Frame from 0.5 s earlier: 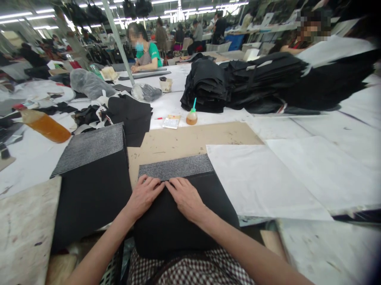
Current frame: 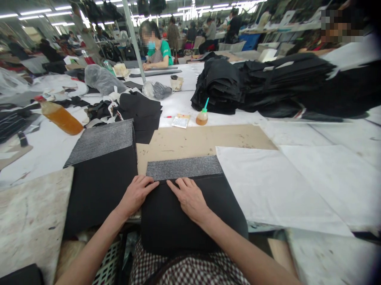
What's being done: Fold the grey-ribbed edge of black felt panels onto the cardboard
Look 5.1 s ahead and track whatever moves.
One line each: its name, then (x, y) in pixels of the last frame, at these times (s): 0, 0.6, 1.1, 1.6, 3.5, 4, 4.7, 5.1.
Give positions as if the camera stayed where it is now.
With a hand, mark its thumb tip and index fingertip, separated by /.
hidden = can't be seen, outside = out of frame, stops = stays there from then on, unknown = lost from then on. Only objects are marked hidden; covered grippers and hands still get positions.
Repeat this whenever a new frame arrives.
black felt panel: (190, 215) (191, 216) (192, 216) (198, 216) (198, 225) outside outside outside
left hand: (151, 188)/(159, 183) (144, 186)/(149, 183) (141, 191)/(149, 185) (139, 194)/(146, 186) (147, 227)/(127, 197) unknown
right hand: (179, 191)/(169, 181) (163, 192)/(154, 182) (161, 193)/(152, 183) (165, 194)/(158, 185) (223, 208)/(217, 193) unknown

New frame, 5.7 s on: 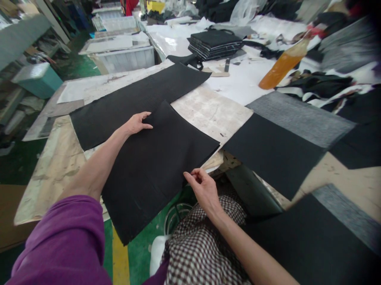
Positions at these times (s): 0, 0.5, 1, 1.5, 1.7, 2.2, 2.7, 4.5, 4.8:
black felt panel: (155, 166) (155, 168) (156, 170) (158, 169) (157, 170) (158, 168) (160, 167) (269, 172) hidden
black felt panel: (317, 241) (317, 241) (317, 241) (317, 241) (317, 241) (317, 241) (317, 241) (260, 235) (251, 227)
left hand: (153, 128)/(151, 113) (153, 128)/(151, 114) (152, 126)/(152, 113) (153, 126)/(154, 113) (153, 126)/(153, 114) (154, 127)/(152, 115) (154, 127)/(153, 115) (293, 215)/(324, 212) outside
right hand: (187, 173)/(191, 178) (187, 175)/(191, 182) (186, 175)/(191, 182) (189, 175)/(193, 182) (189, 174)/(193, 182) (190, 174)/(194, 182) (189, 177)/(193, 183) outside outside

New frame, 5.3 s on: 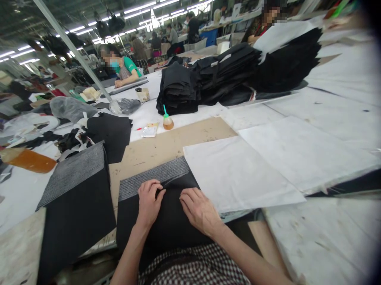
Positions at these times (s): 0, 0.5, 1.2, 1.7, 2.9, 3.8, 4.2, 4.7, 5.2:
black felt panel: (164, 218) (170, 223) (161, 224) (164, 219) (175, 201) (161, 221) (155, 220) (145, 202) (127, 230)
left hand: (163, 190)/(163, 190) (163, 191)/(162, 182) (118, 208)/(116, 198) (170, 186)/(171, 178) (170, 181)/(177, 179) (164, 184)/(170, 179) (154, 189)/(161, 185) (155, 190)/(159, 186) (135, 197)/(144, 191)
right hand: (184, 202)/(180, 201) (172, 191)/(165, 184) (182, 183)/(183, 181) (183, 183)/(182, 181) (188, 175)/(185, 177) (183, 186)/(174, 179) (183, 187)/(171, 180) (166, 192)/(160, 185) (167, 196)/(152, 187)

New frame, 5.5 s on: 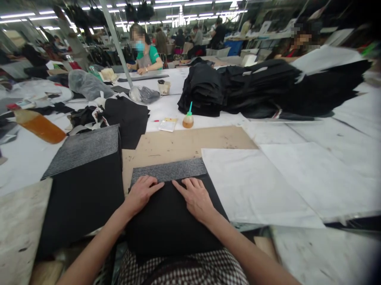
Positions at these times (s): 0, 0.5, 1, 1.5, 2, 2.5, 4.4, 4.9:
black felt panel: (176, 216) (174, 218) (172, 219) (173, 219) (172, 220) (172, 219) (178, 212) (178, 204)
left hand: (155, 188)/(164, 184) (150, 188)/(157, 183) (137, 194)/(145, 188) (130, 191)/(135, 187) (126, 197)/(133, 191) (117, 198)/(124, 193) (133, 187)/(131, 184) (128, 226)/(121, 202)
right hand: (187, 193)/(174, 181) (170, 194)/(161, 183) (167, 195)/(154, 185) (150, 198)/(140, 187) (148, 197)/(137, 189) (142, 200)/(133, 190) (224, 211)/(207, 198) unknown

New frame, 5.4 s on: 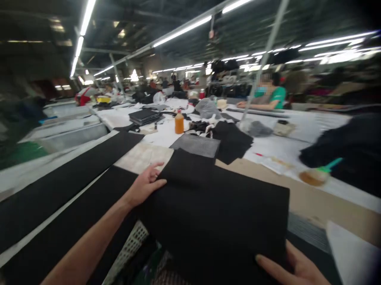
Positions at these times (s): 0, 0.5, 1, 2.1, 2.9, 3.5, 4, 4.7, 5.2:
black felt panel: (217, 222) (114, 191) (93, 226) (99, 224) (97, 225) (96, 227) (96, 228) (152, 185) hidden
black felt panel: (311, 249) (311, 249) (311, 249) (311, 249) (311, 249) (311, 249) (311, 249) (311, 249) (314, 265)
left hand: (165, 182)/(164, 165) (94, 176)/(94, 165) (89, 187)/(90, 178) (93, 187)/(94, 179) stops
right hand: (260, 251)/(251, 223) (127, 200)/(131, 197) (123, 209)/(130, 205) (126, 215)/(132, 210) (126, 212)/(133, 208) (127, 213)/(134, 208) (128, 213)/(134, 208) (159, 214)/(166, 206) (332, 262)/(323, 252)

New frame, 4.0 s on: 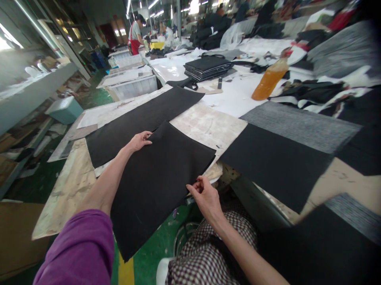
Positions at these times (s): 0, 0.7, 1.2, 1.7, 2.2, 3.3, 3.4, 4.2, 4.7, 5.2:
black felt panel: (157, 184) (235, 169) hidden hidden hidden hidden hidden hidden hidden hidden
black felt panel: (318, 247) (318, 247) hidden hidden outside hidden hidden outside hidden hidden
right hand: (190, 185)/(195, 182) (240, 211)/(244, 200) unknown

